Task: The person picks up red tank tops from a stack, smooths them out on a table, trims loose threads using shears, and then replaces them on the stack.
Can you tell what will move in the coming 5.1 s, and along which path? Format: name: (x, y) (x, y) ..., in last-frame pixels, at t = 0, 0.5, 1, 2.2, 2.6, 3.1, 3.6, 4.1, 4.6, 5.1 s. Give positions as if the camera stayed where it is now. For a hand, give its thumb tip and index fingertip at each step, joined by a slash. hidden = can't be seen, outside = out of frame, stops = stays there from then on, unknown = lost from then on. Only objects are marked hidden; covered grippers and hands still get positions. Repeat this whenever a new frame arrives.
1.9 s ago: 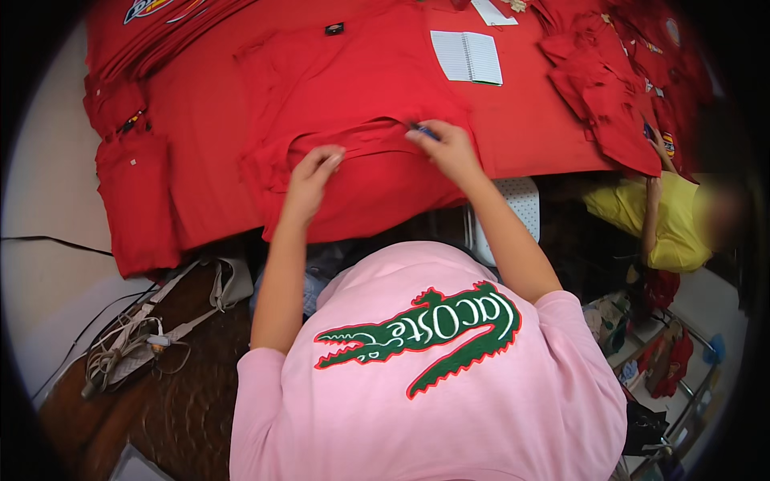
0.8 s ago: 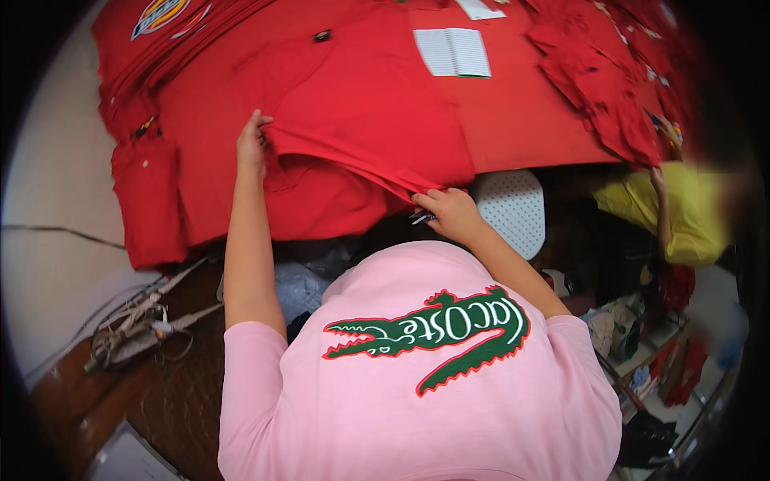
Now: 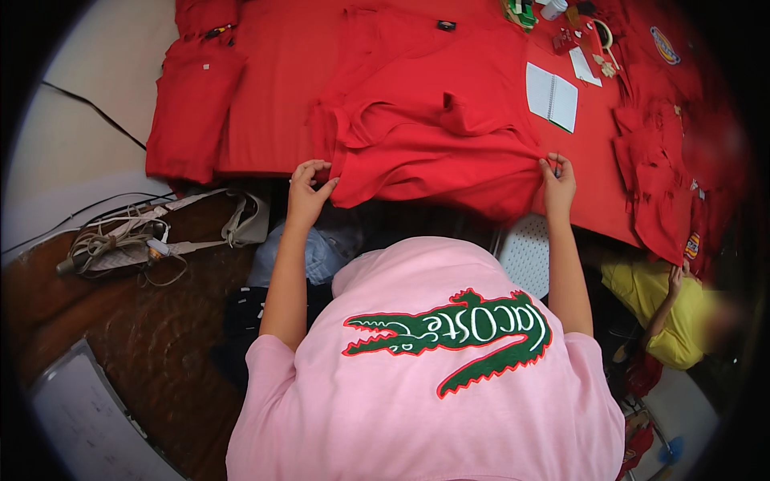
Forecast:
red Dickies tank top: (433, 162) (432, 154) (448, 126) (423, 143) (416, 169) (440, 74) (434, 93) (434, 93) (434, 93) (436, 73)
blue thread snips: (555, 167) (362, 135) (553, 54) (548, 187) (602, 217) (629, 54) (547, 184) (553, 162) stops
left hand: (336, 180)/(327, 168) (353, 205)/(339, 178) (372, 162)/(367, 157) (312, 123)/(313, 128) (249, 176)/(247, 181) outside (286, 161)/(291, 154) (313, 166)/(313, 159) (333, 160)/(329, 149) (341, 137)/(323, 117)
right hand: (545, 156)/(546, 157) (348, 140)/(359, 143) (525, 47)/(531, 45) (524, 182)/(530, 177) (572, 214)/(577, 214) (601, 38)/(610, 33) (542, 189)/(546, 176) (549, 170)/(558, 152) (575, 125)/(576, 122) (533, 6)/outside

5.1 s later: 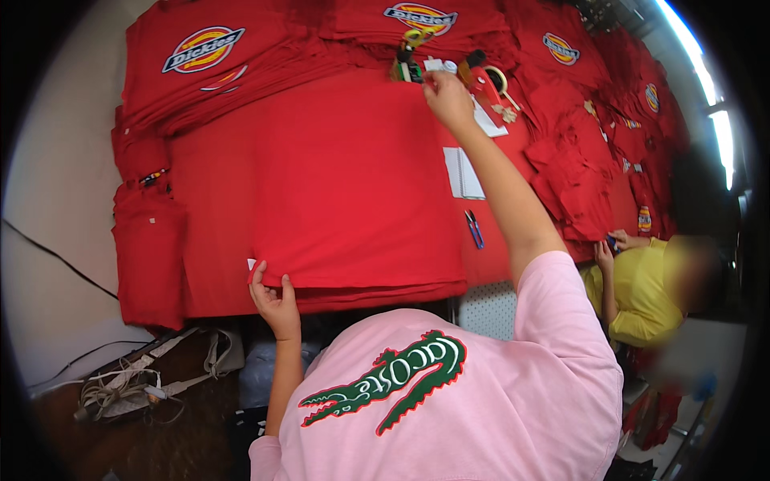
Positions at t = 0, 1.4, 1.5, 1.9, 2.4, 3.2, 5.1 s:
red Dickies tank top: (355, 180) (348, 182) (349, 182) (347, 181) (349, 179) (348, 181) (358, 165)
yellow-handled scissors: (415, 41) (350, 256) (332, 266) (329, 279) (337, 273) (327, 278) (492, 234)
left hand: (284, 276)/(264, 263) (291, 268)/(260, 255) (290, 273)/(260, 257) (301, 280)/(251, 259) (294, 272)/(248, 255) (294, 272)/(249, 253) (313, 242)/(294, 225)
right hand: (426, 86)/(429, 77) (364, 273)/(373, 263) (356, 278)/(366, 264) (355, 288)/(361, 269) (362, 281)/(375, 271) (354, 283)/(370, 272) (338, 227)/(337, 204)

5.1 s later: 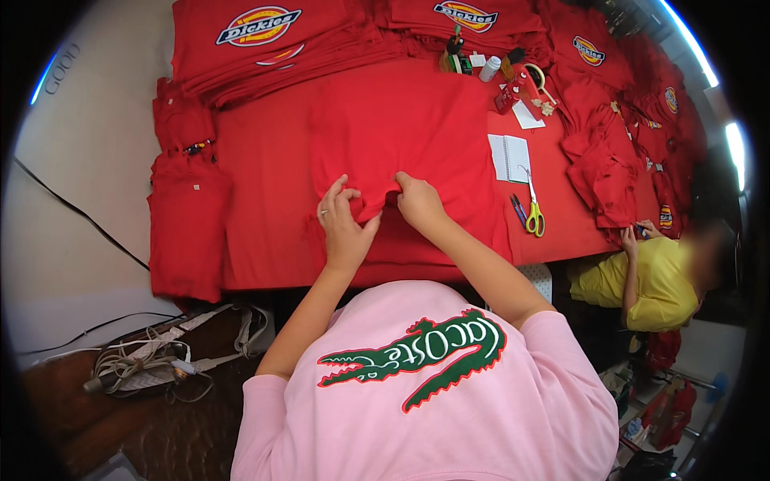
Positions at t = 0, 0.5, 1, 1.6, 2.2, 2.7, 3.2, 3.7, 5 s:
red Dickies tank top: (403, 150) (406, 178) (348, 185) (372, 221) (370, 203) (383, 161) (408, 191) (409, 180) (402, 190)
left hand: (371, 212)/(355, 194) (372, 163)/(393, 160) (268, 167)/(285, 152) (327, 210)/(322, 183) (260, 196)/(268, 189) (229, 276)/(231, 268) (195, 182)/(176, 169) (323, 290)/(300, 294) (350, 216)/(335, 189)
right hand: (393, 201)/(392, 180) (429, 184)/(459, 84) (432, 184)/(423, 140) (423, 177)/(389, 184) (524, 190)/(519, 181) (548, 240)/(537, 230) (613, 109)/(611, 97) (541, 244)/(540, 232) (478, 189)/(486, 170)

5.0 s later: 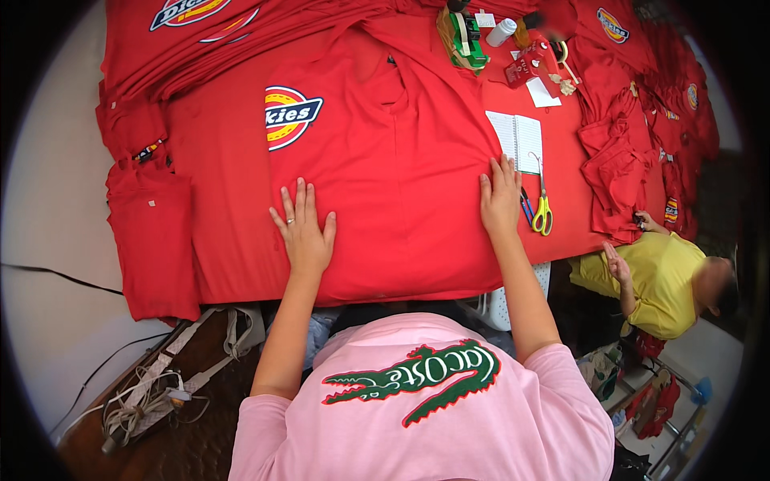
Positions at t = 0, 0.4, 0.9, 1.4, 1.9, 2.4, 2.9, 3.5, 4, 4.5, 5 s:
red Dickies tank top: (391, 180) (387, 183) (388, 188) (388, 194) (382, 187) (392, 204) (368, 211) (399, 203) (392, 202) (396, 210) (388, 199)
left hand: (329, 213)/(309, 183) (366, 154)/(356, 118) (369, 154)/(350, 124) (318, 297)/(287, 286) (310, 301)/(307, 298) (299, 255)/(308, 232) (347, 97)/(300, 48) (342, 210)/(333, 181) (338, 191)/(317, 162) (284, 157)/(287, 150) (282, 116)/(279, 82)
right hand: (482, 178)/(494, 156) (419, 146)/(422, 114) (398, 163)/(411, 130) (480, 252)/(484, 223) (362, 271)/(361, 224) (300, 312)/(292, 299) (517, 251)/(505, 209) (458, 211)/(466, 180) (443, 175)/(458, 142) (499, 182)/(504, 166) (504, 166)/(507, 169)

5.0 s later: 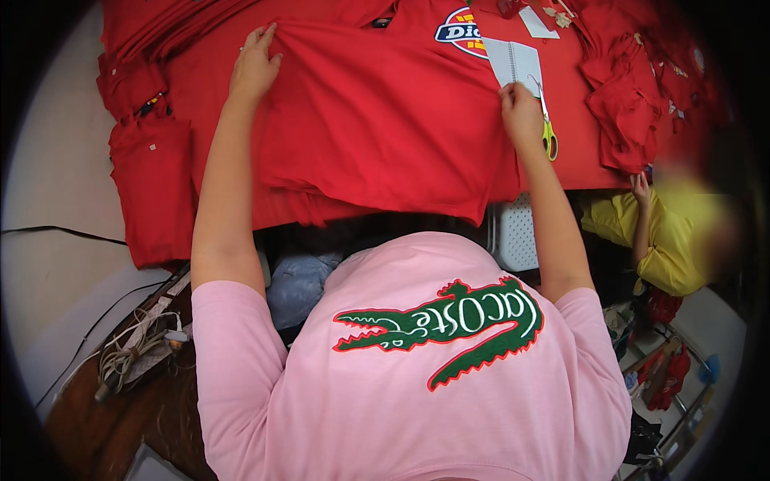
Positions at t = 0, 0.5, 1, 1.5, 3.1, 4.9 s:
red Dickies tank top: (385, 120) (389, 121) (393, 119) (393, 111) (412, 106) outside
blue thread snips: (530, 130) (530, 130) (525, 117) (426, 189) (537, 108) (537, 108)
left hand: (277, 51)/(274, 22) (377, 212)/(361, 196) (372, 193)/(370, 193) (387, 183)/(377, 168) (388, 76)/(377, 73) unknown
right hand: (503, 89)/(507, 93) (497, 136)/(505, 121) (528, 116)/(535, 119) (414, 198)/(418, 187) (389, 203)/(389, 148) unknown

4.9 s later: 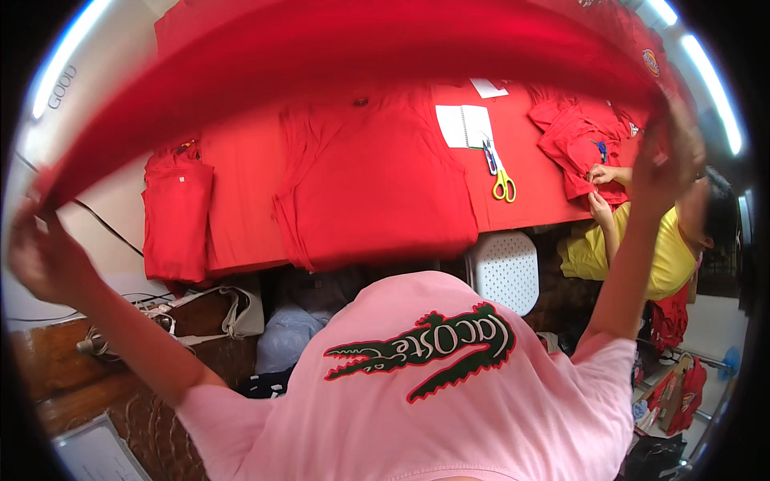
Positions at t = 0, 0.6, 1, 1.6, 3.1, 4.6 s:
red Dickies tank top: (361, 48) (370, 175) (362, 172) (368, 206) (360, 155) (362, 157)
left hand: (37, 210)/(30, 194) (279, 281)/(277, 273) (281, 264)/(280, 264) (285, 306)/(281, 305) (286, 102)/(312, 100) (248, 75)/(287, 80)
right hand: (659, 111)/(667, 88) (483, 252)/(482, 246) (471, 240)/(479, 240) (476, 271)/(480, 273) (399, 67)/(372, 76) (427, 47)/(421, 50)

